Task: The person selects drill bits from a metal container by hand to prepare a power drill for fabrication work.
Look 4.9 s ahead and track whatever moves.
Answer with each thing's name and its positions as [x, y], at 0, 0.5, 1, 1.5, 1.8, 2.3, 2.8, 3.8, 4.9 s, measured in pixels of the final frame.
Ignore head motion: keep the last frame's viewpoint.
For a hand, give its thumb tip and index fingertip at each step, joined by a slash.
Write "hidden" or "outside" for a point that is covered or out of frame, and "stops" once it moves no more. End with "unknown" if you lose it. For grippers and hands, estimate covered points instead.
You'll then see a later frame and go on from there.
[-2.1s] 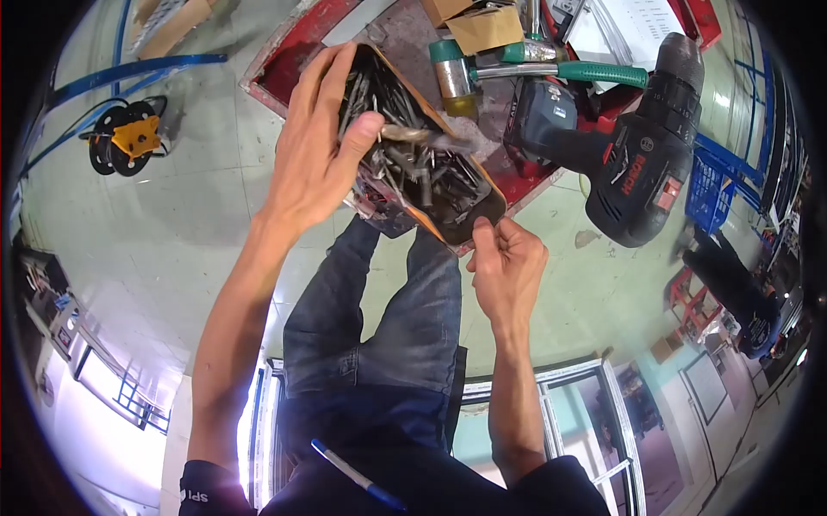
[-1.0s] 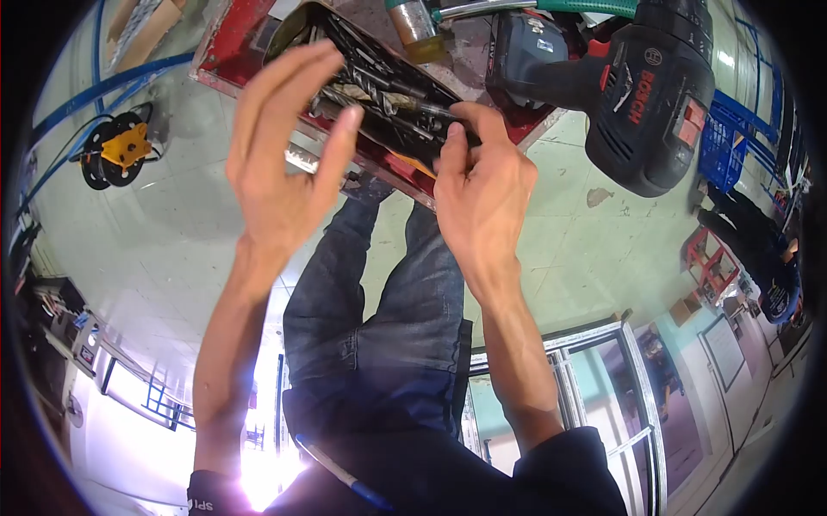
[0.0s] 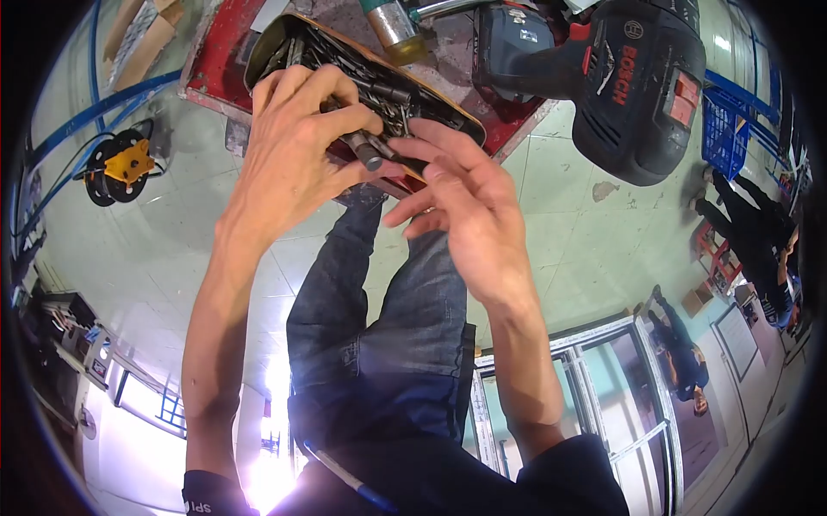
large thick brass-tinted drill bit: [354, 137] [273, 70] [271, 60] stops
short thin twist drill bit: hidden hidden hidden hidden hidden hidden [395, 175] [400, 233] [389, 233]
left hand: [367, 165]/[363, 126] [282, 50]/[243, 14] [237, 64]/[195, 24] [312, 277]/[298, 251] [323, 268]/[307, 242] [341, 283]/[333, 258] [331, 233]/[341, 201] [343, 190]/[355, 174] [323, 184]/[342, 167]
right hand: [434, 164]/[420, 128] [416, 129]/[430, 131] [388, 126]/[401, 126] [385, 117]/[397, 124] [418, 141]/[421, 134] [369, 112]/[380, 114] [422, 213]/[424, 204] [435, 282]/[423, 277] [440, 260]/[411, 304]

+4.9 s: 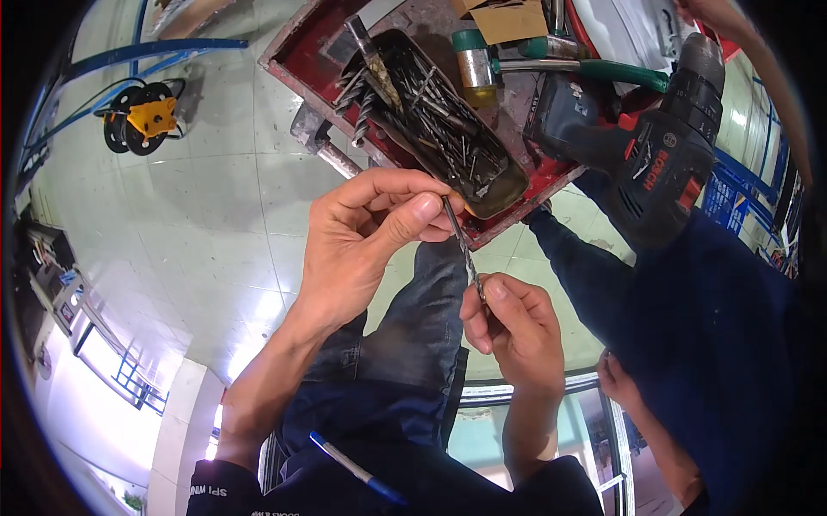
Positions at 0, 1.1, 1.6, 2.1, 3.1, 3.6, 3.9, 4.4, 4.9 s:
short thin twist drill bit: [464, 249] [464, 234] [464, 228] [426, 285] [392, 323] [387, 320] [387, 312] [379, 281] [374, 294]
left hand: [426, 196]/[438, 186] [452, 238]/[445, 181] [460, 234]/[448, 160] [393, 293]/[402, 277] [385, 330]/[390, 320] [384, 326]/[388, 322] [386, 320]/[389, 312] [373, 301]/[380, 294] [375, 305]/[375, 302]
right hand: [495, 279]/[459, 313] [470, 284]/[446, 297] [466, 287]/[437, 301] [461, 287]/[457, 279] [423, 301]/[412, 290] [408, 297]/[403, 286] [409, 282]/[402, 273] [463, 222]/[472, 184] [472, 186]/[467, 173]

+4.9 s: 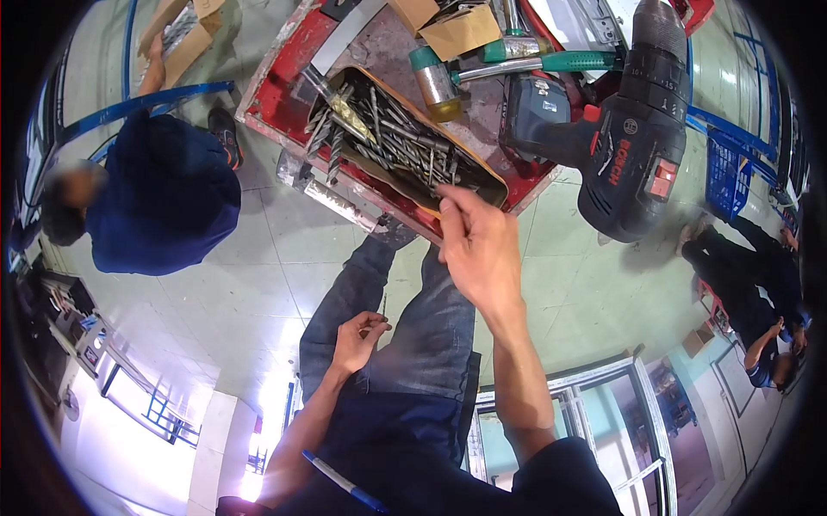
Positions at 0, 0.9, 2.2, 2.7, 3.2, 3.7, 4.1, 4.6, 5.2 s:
short thin twist drill bit: [382, 313] [378, 309] [385, 315] [386, 310] [385, 308] [381, 306] [302, 274] [313, 284] [318, 291]
silver screw: hidden hidden hidden [450, 50] [397, 90] [352, 117] [303, 241] [302, 291] [308, 308]
left hand: [384, 323]/[384, 320] [381, 322]/[381, 315] [387, 327]/[384, 321] [389, 323]/[386, 316] [388, 323]/[385, 317] [384, 323]/[383, 316] [305, 286]/[302, 265] [306, 274]/[307, 258] [306, 275]/[311, 261]
right hand: [447, 203]/[443, 191] [457, 219]/[461, 221] [450, 3]/[464, 5] [464, 72]/[416, 59] [427, 103]/[371, 98] [377, 126]/[334, 132] [314, 253]/[304, 234] [311, 297]/[298, 277] [312, 315]/[294, 297]

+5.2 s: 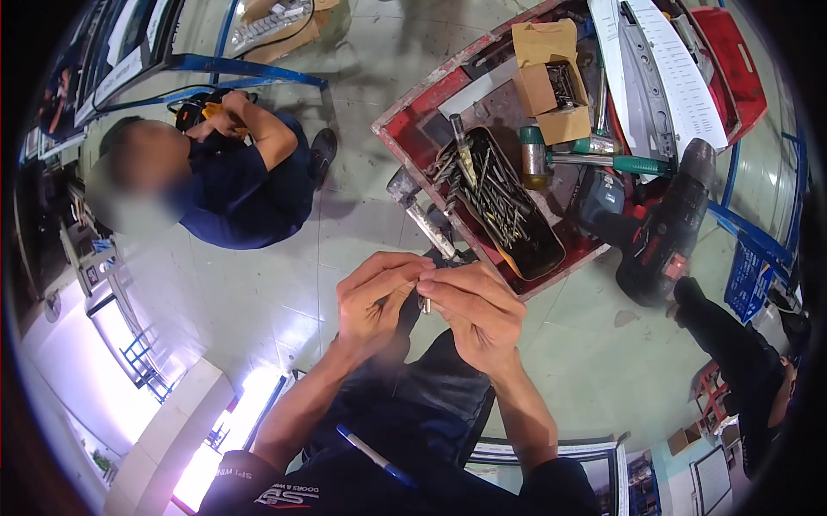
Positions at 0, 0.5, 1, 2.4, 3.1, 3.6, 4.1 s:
short thin twist drill bit: [421, 289] [411, 273] hidden [587, 280] [584, 282] [575, 265] [452, 298]
silver screw: [428, 297] [571, 103] hidden hidden hidden hidden hidden
black Bosch cordless drill: [660, 228] [660, 228] [662, 227] [532, 419] [545, 411] [542, 400] [477, 411]
left hand: [414, 274]/[425, 265] [419, 299]/[418, 284] [456, 223]/[479, 232] [562, 294]/[581, 344] [529, 254]/[615, 291] [565, 255]/[606, 304] [469, 316]/[488, 345]
right hand: [425, 303]/[425, 285] [575, 113]/[576, 116] [620, 208]/[647, 199] [494, 367]/[498, 368] [505, 371]/[528, 368] [503, 368]/[509, 377] [455, 399]/[470, 390]

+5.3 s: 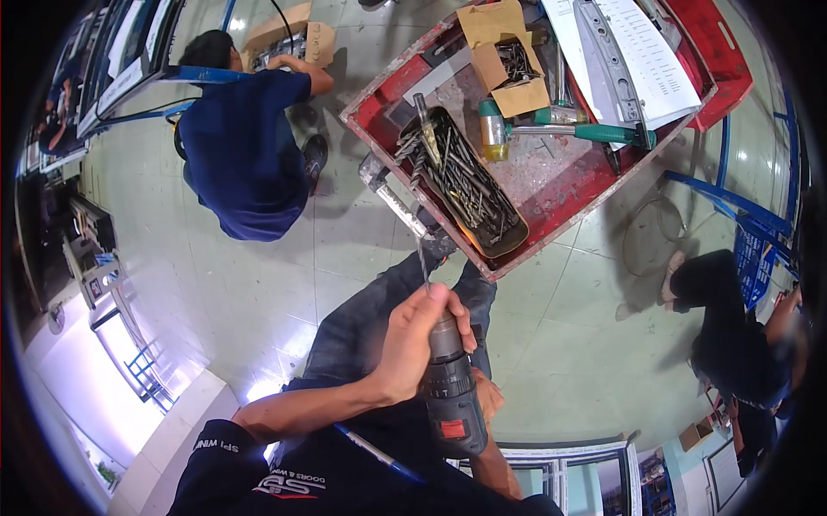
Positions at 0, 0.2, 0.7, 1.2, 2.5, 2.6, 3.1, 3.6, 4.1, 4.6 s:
short thin twist drill bit: [424, 264] [420, 263] [398, 262] [407, 276] [404, 276] [408, 279] [421, 286] [414, 277] [430, 279] [445, 276]
black Bosch cordless drill: [450, 387] [452, 384] [431, 374] [430, 383] [431, 379] [429, 382] [440, 385] [443, 384] [451, 383] [443, 394]
left hand: [439, 285]/[455, 309] [419, 268]/[444, 304] [400, 266]/[423, 299] [427, 290]/[434, 308] [411, 284]/[431, 308] [414, 287]/[435, 310] [449, 305]/[449, 312] [423, 280]/[442, 313] [440, 281]/[456, 317] [455, 284]/[469, 307]
right hand: [437, 384]/[456, 379] [424, 388]/[443, 387] [434, 379]/[446, 360] [432, 378]/[442, 372] [422, 382]/[432, 372] [422, 386]/[431, 379] [432, 386]/[442, 380] [427, 387]/[438, 382] [435, 384]/[444, 384] [429, 390]/[444, 386]

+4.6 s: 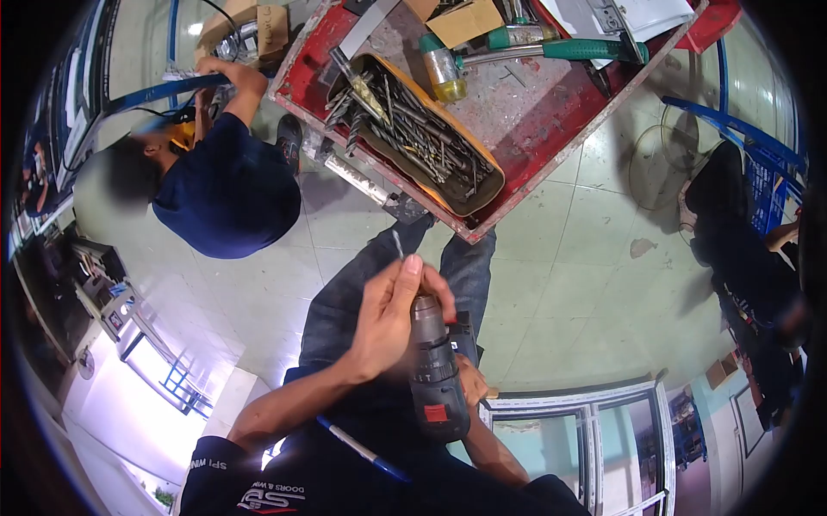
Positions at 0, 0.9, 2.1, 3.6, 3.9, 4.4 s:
short thin twist drill bit: [401, 252] [448, 201] hidden [324, 239] [343, 246] [390, 258]
black Bosch cordless drill: [435, 374] [473, 369] [484, 351] [586, 126] stops
long thin twist drill bit: hidden hidden [357, 88] [378, 285] [396, 290] [437, 301]
left hand: [412, 259]/[437, 283] [437, 176]/[441, 174] [390, 112]/[416, 110] [331, 247]/[358, 253] [351, 254]/[373, 258] [395, 267]/[418, 273]
right hand: [425, 368]/[439, 362] [440, 371]/[452, 365] [449, 358]/[461, 355] [518, 143]/[542, 134] [417, 328]/[420, 310] [462, 343]/[470, 331]

